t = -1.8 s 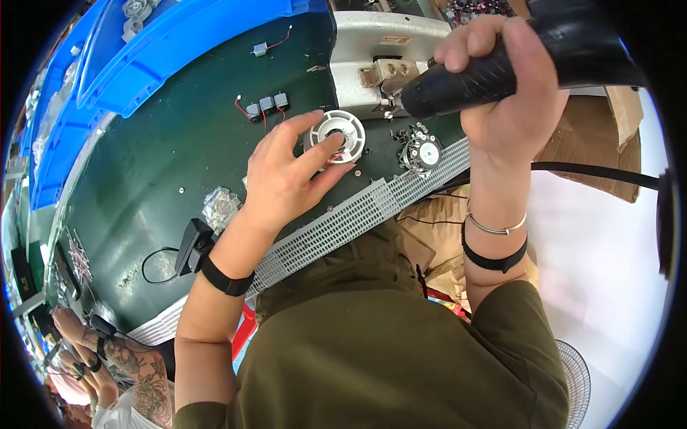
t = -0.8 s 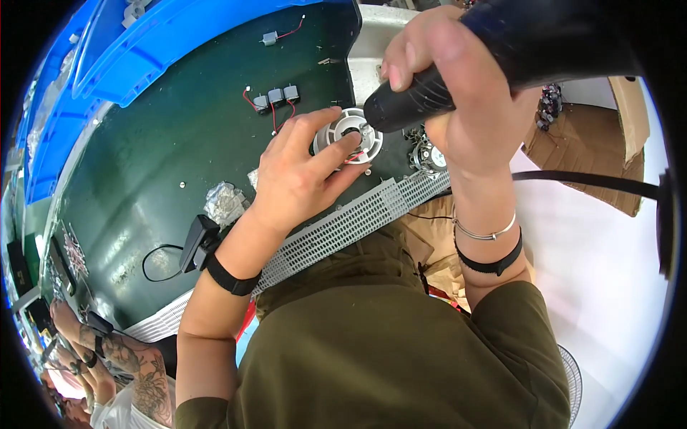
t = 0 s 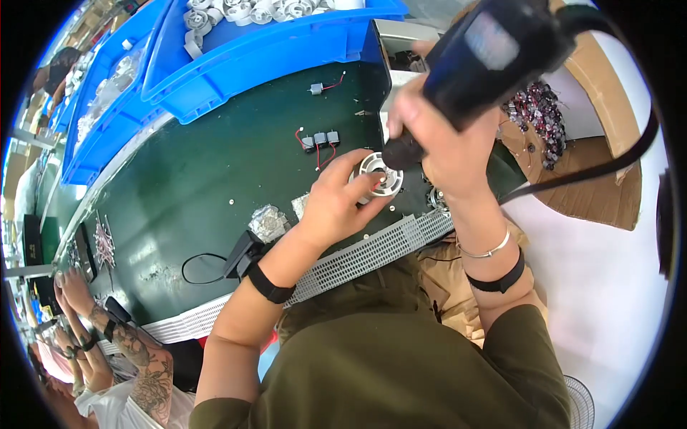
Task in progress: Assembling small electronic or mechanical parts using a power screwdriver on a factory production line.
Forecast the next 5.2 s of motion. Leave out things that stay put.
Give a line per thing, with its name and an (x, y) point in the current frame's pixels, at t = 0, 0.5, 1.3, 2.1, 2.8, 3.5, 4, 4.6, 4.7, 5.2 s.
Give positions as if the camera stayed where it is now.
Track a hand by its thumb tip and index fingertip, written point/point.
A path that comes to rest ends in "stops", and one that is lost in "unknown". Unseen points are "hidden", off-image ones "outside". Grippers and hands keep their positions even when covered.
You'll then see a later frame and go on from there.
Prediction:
black power screwdriver: (467, 77) outside outside outside outside outside (497, 88) (518, 99) (517, 104) (489, 90)
round white plastic housing: (380, 175) (162, 176) (144, 175) hidden hidden hidden hidden hidden hidden hidden
round white plastic housing: hidden hidden (191, 53) (380, 176) stops
small motor with red wire: (308, 143) (307, 140) (306, 135) (422, 144) (379, 170) (385, 174) (375, 172) (375, 174) (376, 173) (381, 174)
left hand: (384, 200)/(381, 176) (154, 172)/(128, 154) (189, 62)/(196, 50) (373, 172)/(361, 150) (372, 193)/(382, 151) (377, 199)/(386, 171) (372, 197)/(379, 170) (371, 198)/(378, 172) (373, 198)/(379, 172) (379, 198)/(381, 174)
right hand: (407, 87)/(423, 46) (326, 149)/(319, 127) (312, 145)/(299, 124) (416, 162)/(418, 130) (396, 179)/(383, 169) outside (469, 68)/(479, 30) (474, 85)/(494, 51) (477, 103)/(485, 68) (422, 84)/(440, 28)

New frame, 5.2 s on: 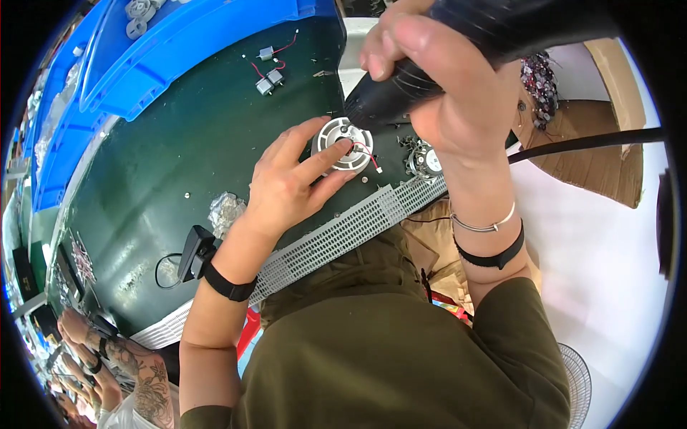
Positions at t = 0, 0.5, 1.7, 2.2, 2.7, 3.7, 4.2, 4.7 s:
black power screwdriver: (472, 41) (464, 45) (470, 52) (456, 47) (452, 44) hidden hidden hidden
round white plastic housing: (345, 145) (344, 144) (344, 144) (344, 145) (346, 145) (95, 188) stops
round white plastic housing: hidden hidden hidden hidden hidden hidden (139, 19) (158, 10)
small motor with red wire: (264, 86) (264, 86) (264, 86) (264, 86) (264, 86) hidden hidden (243, 90)
left hand: (346, 173)/(345, 147) (347, 174)/(345, 145) (350, 174)/(347, 146) (351, 175)/(346, 148) (354, 176)/(348, 147) (86, 103)/(73, 92) (129, 37)/(139, 23) (154, 26)/outside
right hand: (376, 30)/outside (364, 34)/outside (368, 33)/outside (350, 51)/outside (356, 58)/(360, 2) (263, 107)/(271, 89) (270, 102)/(265, 88) (264, 120)/(256, 113)

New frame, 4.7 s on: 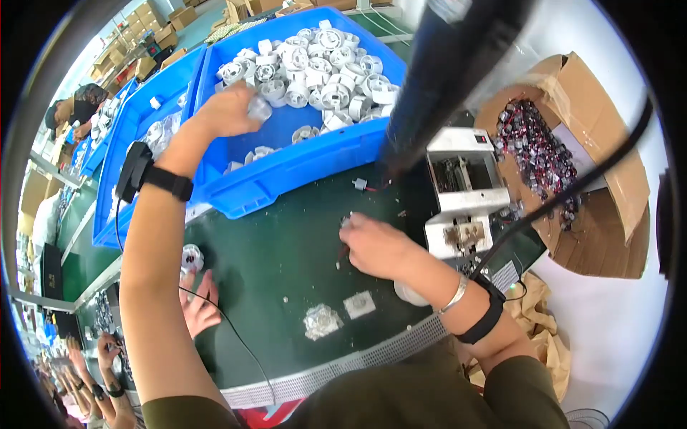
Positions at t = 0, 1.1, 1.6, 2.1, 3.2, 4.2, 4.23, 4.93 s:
black power screwdriver: (445, 70) (445, 70) (445, 70) hidden (494, 195) (544, 206) stops
round white plastic housing: (258, 109) (418, 275) stops
small motor with red wire: (347, 223) (431, 283) (421, 283) (422, 280) stops
left hand: (255, 126)/(255, 94) (414, 294)/(401, 256) (409, 290)/(412, 256) (419, 294)/(420, 258) (417, 293)/(420, 275) stops
right hand: (356, 246)/(349, 238) (434, 285)/(432, 267) (428, 282)/(421, 274) (442, 278)/(425, 271) (524, 154)/(501, 135) (532, 200)/(536, 163) (534, 201)/(537, 164) (545, 211)/(541, 168)

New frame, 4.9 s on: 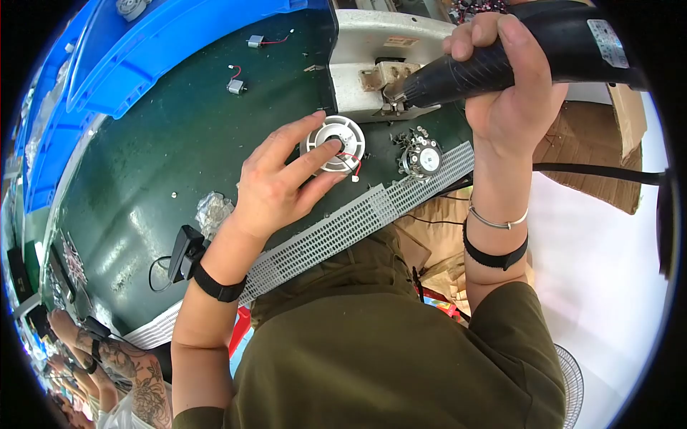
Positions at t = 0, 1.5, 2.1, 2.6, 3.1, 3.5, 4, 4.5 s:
black power screwdriver: (517, 59) (494, 55) (494, 59) (488, 59) outside outside stops
round white plastic housing: (335, 144) (342, 142) (344, 143) (343, 141) (261, 124) (86, 212) stops
small motor with red wire: (335, 144) (340, 142) (341, 143) (341, 142) (261, 125) hidden hidden hidden
small motor with red wire: (235, 86) (235, 86) (235, 86) (235, 86) (235, 86) (235, 104) (235, 130) (331, 116)
left hand: (337, 174)/(336, 145) (340, 174)/(340, 146) (345, 175)/(339, 148) (344, 171)/(338, 147) (268, 149)/(234, 115) (86, 171)/(56, 164) outside outside
right hand: (530, 30)/outside outside outside (368, 18)/outside outside (243, 101)/(230, 76) (239, 165)/(220, 152) (343, 135)/(324, 103)

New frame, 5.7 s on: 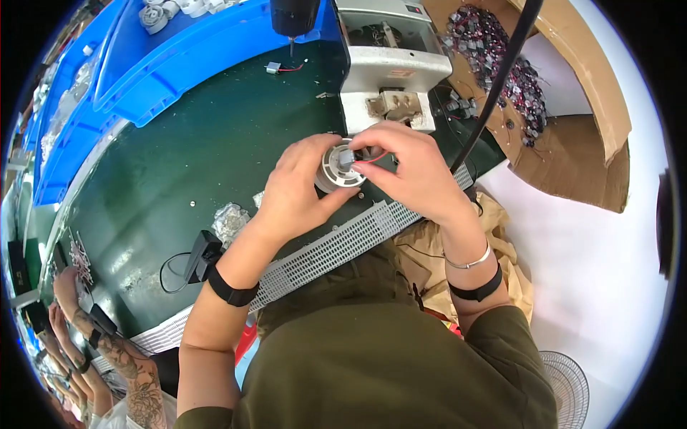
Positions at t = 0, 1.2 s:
black power screwdriver: (294, 16) (497, 72)
left hand: (350, 190)/(339, 141) (332, 185)/(340, 161)
right hand: (361, 165)/(355, 141) (468, 44)/(482, 15)

